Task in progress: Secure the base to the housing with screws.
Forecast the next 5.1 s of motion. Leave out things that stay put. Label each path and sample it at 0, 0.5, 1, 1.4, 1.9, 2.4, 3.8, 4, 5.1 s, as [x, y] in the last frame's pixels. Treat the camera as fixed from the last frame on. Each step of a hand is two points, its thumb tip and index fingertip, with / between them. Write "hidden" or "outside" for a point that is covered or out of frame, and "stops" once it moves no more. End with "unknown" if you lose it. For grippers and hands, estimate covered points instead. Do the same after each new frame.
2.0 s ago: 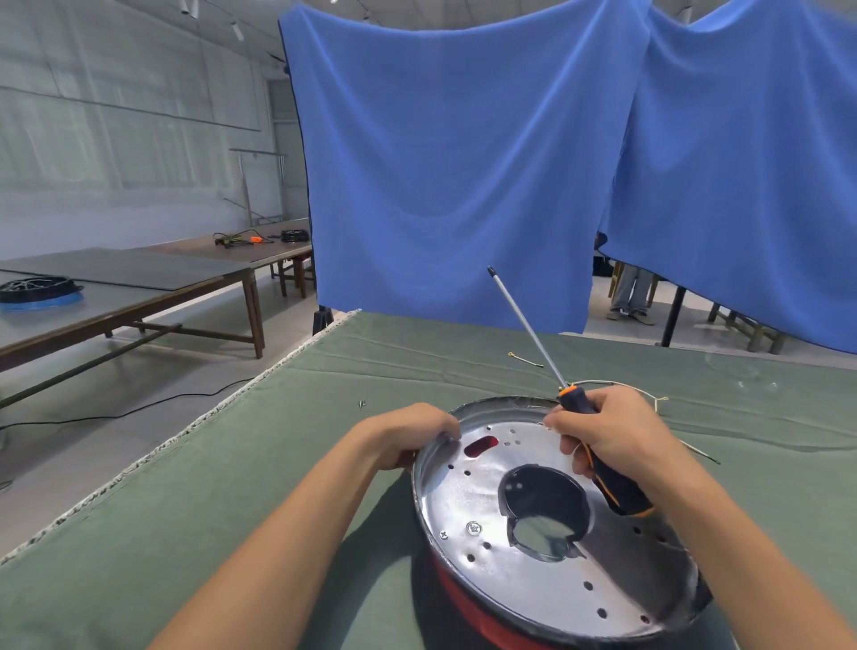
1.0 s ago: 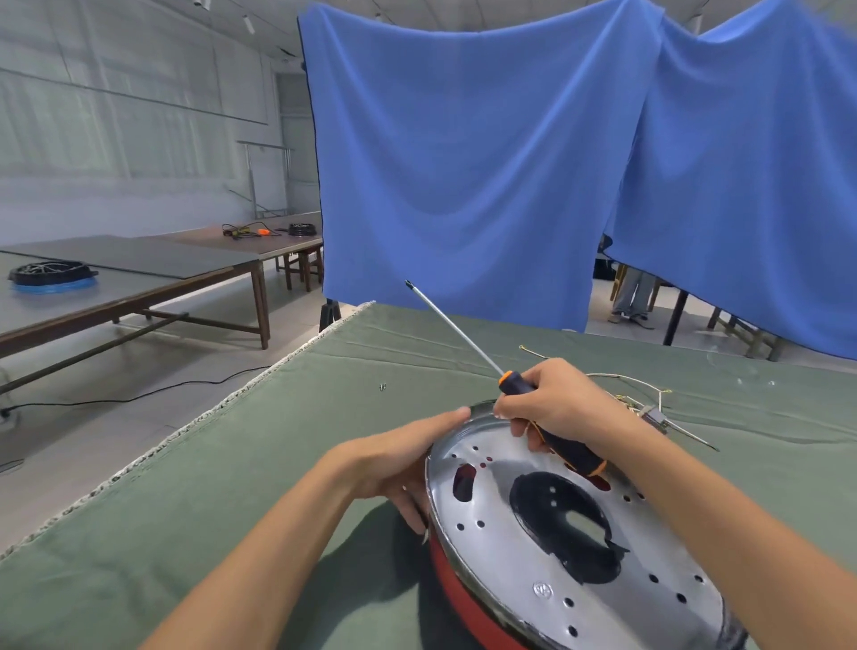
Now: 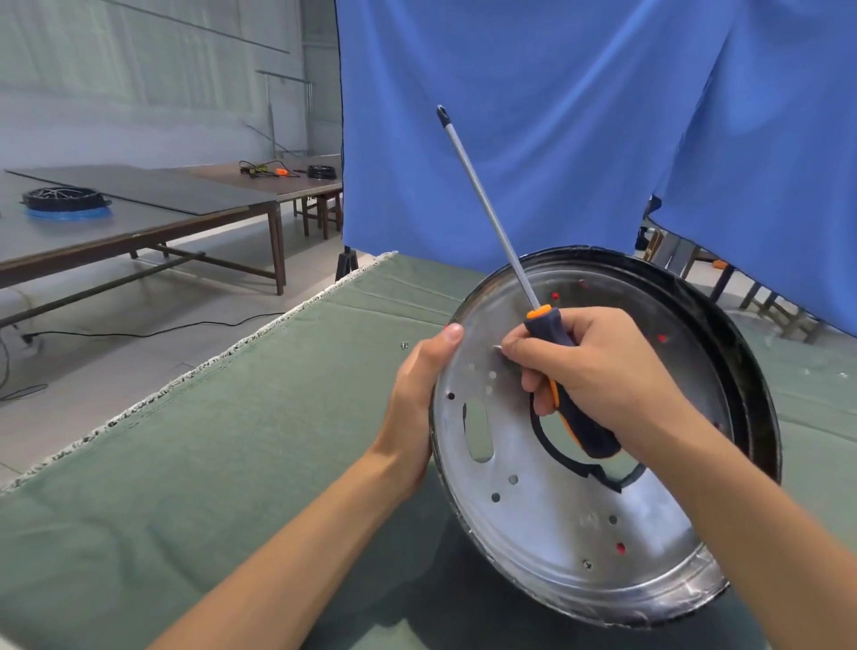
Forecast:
black and orange screwdriver: [538, 314] [509, 350] [491, 357] [479, 352] [474, 357] [472, 379] [579, 266] [622, 253] [582, 290]
round metal housing with red base: [603, 436] [600, 432] [594, 426] [588, 422] [577, 418] [578, 429] [565, 445] stops
small silver screw: [497, 348] [474, 387] [453, 393] hidden hidden hidden hidden [458, 419] [449, 423]
left hand: [461, 329]/[501, 385] [464, 325]/[500, 383] [449, 317]/[486, 358] [444, 318]/[475, 362] [443, 328]/[480, 404] [434, 349]/[450, 406] [547, 310]/[524, 337] [478, 341]/[485, 326] [434, 394]/[432, 413]
right hand: [508, 342]/[511, 361] [482, 379]/[487, 400] [463, 386]/[473, 410] [455, 383]/[467, 411] [445, 385]/[467, 410] [445, 411]/[471, 425] [605, 187]/[610, 237] [663, 152]/[691, 211] [604, 199]/[628, 244]

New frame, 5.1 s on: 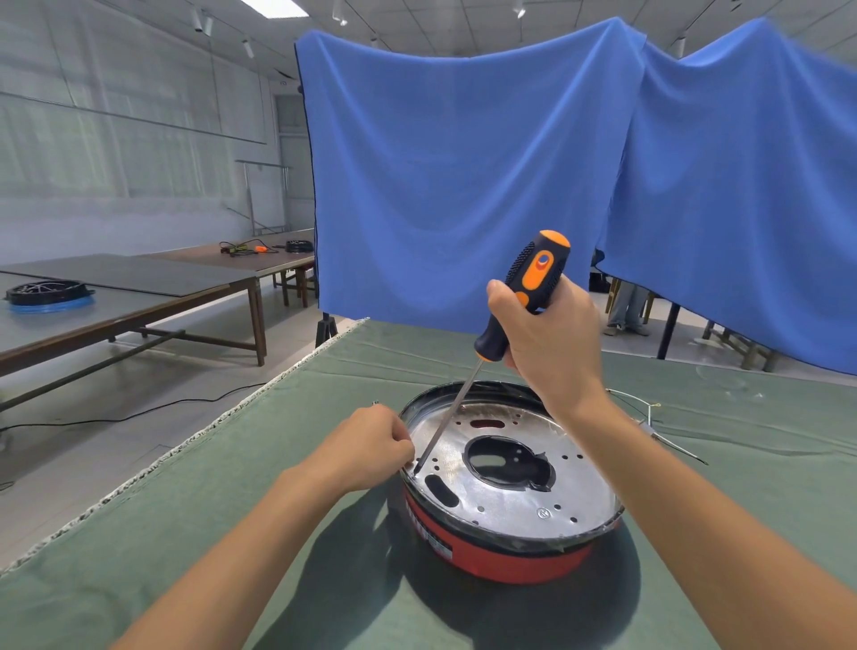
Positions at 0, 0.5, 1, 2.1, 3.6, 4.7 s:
black and orange screwdriver: [490, 348] [481, 347] [468, 338] [427, 337] [433, 340] [424, 345]
left hand: [397, 445]/[397, 462] [402, 460]/[402, 457] [406, 469]/[402, 471] [405, 466]/[396, 466] [418, 460]/[407, 473] [399, 452]/[421, 443]
right hand: [494, 284]/[518, 313] [486, 281]/[509, 308] [470, 272]/[494, 300] [412, 276]/[447, 291] [418, 261]/[423, 256] [403, 264]/[425, 274]

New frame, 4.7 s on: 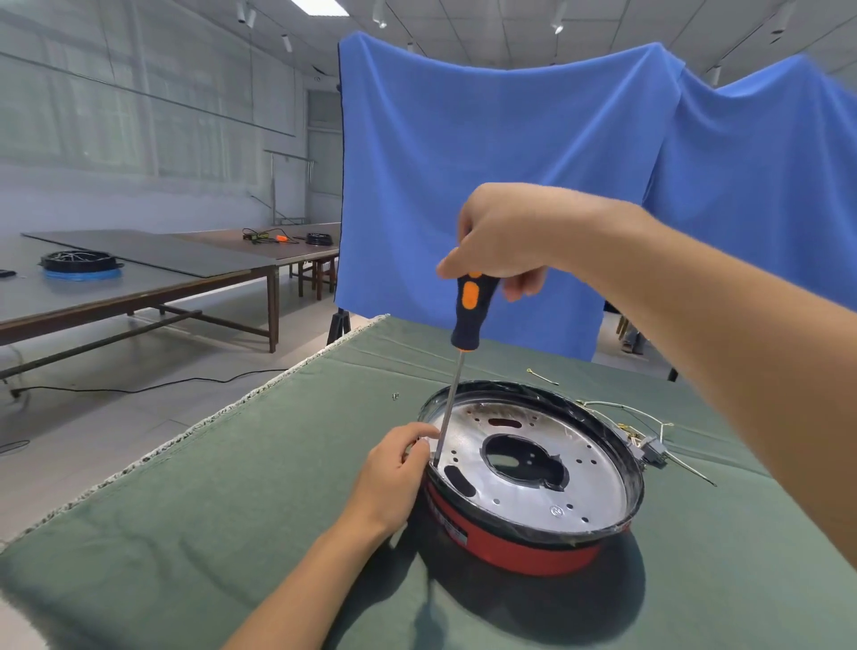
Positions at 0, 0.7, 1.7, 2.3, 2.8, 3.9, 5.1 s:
black and orange screwdriver: [465, 340] [479, 343] [470, 342] [476, 339] [472, 345] [469, 344] [521, 353]
left hand: [424, 441]/[445, 435] [423, 440]/[445, 435] [419, 438]/[443, 432] [419, 440]/[441, 432] [421, 439]/[443, 431] [420, 439]/[441, 430] [430, 423]/[430, 440]
right hand: [453, 263]/[473, 274] [469, 259]/[505, 276] [467, 280]/[481, 277] [472, 261]/[497, 275] [483, 252]/[491, 255] [470, 257]/[495, 255] [570, 314]/[589, 334]

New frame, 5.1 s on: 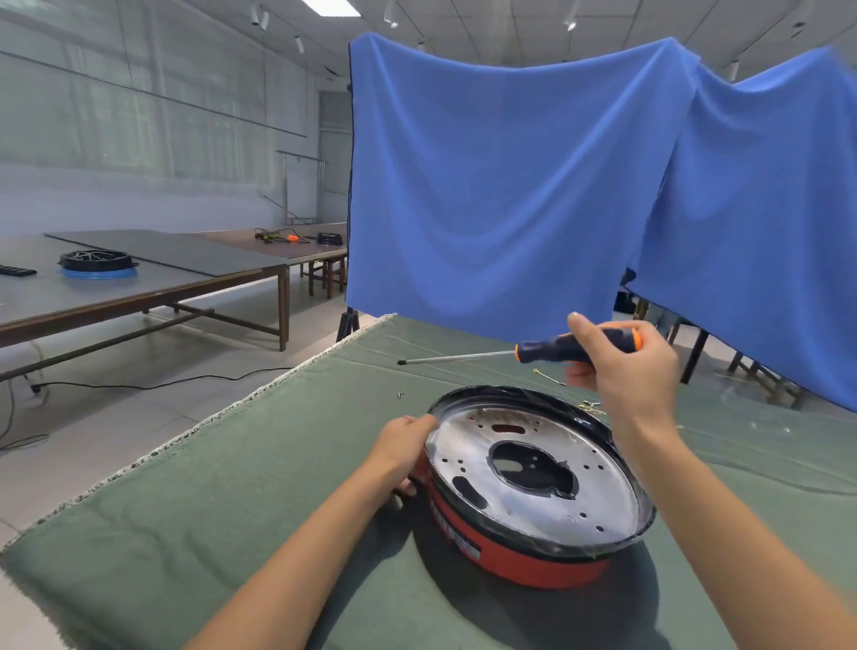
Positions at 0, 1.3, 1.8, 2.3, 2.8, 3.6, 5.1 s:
black and orange screwdriver: [525, 352] [514, 411] [516, 402] [559, 385] [564, 382] [565, 381] [552, 417]
round metal housing with red base: [538, 481] [549, 461] [550, 458] [555, 457] [555, 457] [555, 457] [571, 511]
left hand: [434, 421]/[434, 439] [397, 388]/[397, 392] [408, 377]/[412, 378] [504, 374]/[510, 374] [521, 390]/[539, 394] [519, 378]/[533, 382] [461, 451]/[465, 455]
right hand: [575, 313]/[594, 334] [518, 432]/[523, 432] [519, 419]/[523, 432] [524, 385]/[532, 401] [528, 389]/[533, 394] [526, 381]/[530, 393] [510, 442]/[545, 455]

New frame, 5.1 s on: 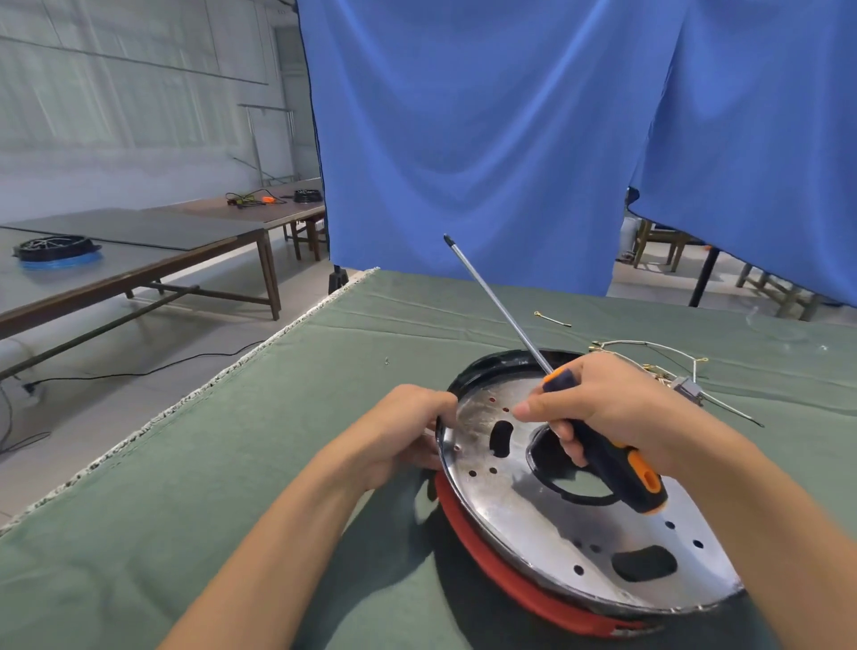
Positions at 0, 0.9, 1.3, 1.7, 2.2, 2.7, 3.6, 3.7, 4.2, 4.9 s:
black and orange screwdriver: [557, 378] [554, 362] [552, 357] [539, 366] [542, 362] [536, 370] [510, 395] [514, 393] [514, 394] [513, 371]
round metal housing with red base: [589, 488] [631, 484] [628, 482] [632, 485] [631, 487] [632, 489] [607, 442] [607, 441] [607, 441] [555, 447]
left hand: [451, 426]/[454, 433] [482, 344]/[538, 389] [476, 359]/[491, 353] [470, 360]/[523, 397] [471, 357]/[506, 395] [469, 364]/[500, 393] [468, 365]/[479, 352] [479, 365]/[479, 352] [468, 365]/[476, 349] [436, 374]/[434, 408]
right hand: [508, 413]/[552, 426] [505, 402]/[522, 414] [499, 394]/[518, 405] [490, 403]/[507, 416] [490, 401]/[509, 414] [487, 410]/[504, 422] [466, 438]/[479, 447] [466, 436]/[479, 447] [469, 436]/[480, 448] [505, 403]/[493, 395]

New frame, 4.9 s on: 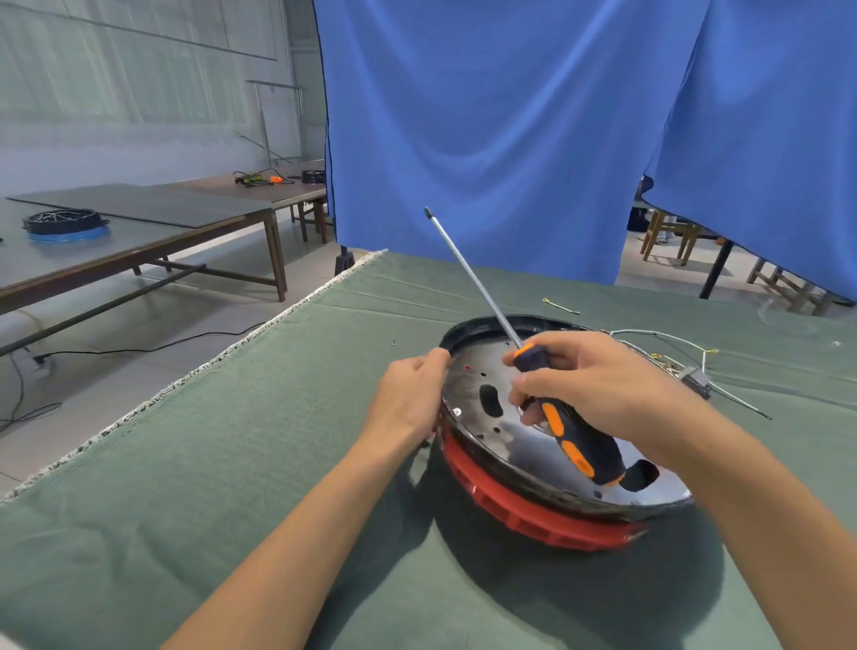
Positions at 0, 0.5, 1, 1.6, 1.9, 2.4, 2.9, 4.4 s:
black and orange screwdriver: [524, 351] [522, 367] [551, 280] [556, 248] [566, 263] [566, 267] [567, 274] [610, 324]
left hand: [444, 353]/[442, 386] [456, 340]/[458, 308] [484, 293]/[469, 312] [456, 371]/[475, 378] [429, 389]/[456, 409] [429, 393]/[457, 407] [450, 409]/[460, 416] [453, 377]/[465, 383]
right hand: [515, 382]/[502, 375] [526, 389]/[526, 370] [643, 246]/[612, 249] [576, 141]/[603, 172] [600, 156]/[616, 189] [605, 159]/[613, 198] [607, 166]/[612, 204] [671, 253]/[663, 282]

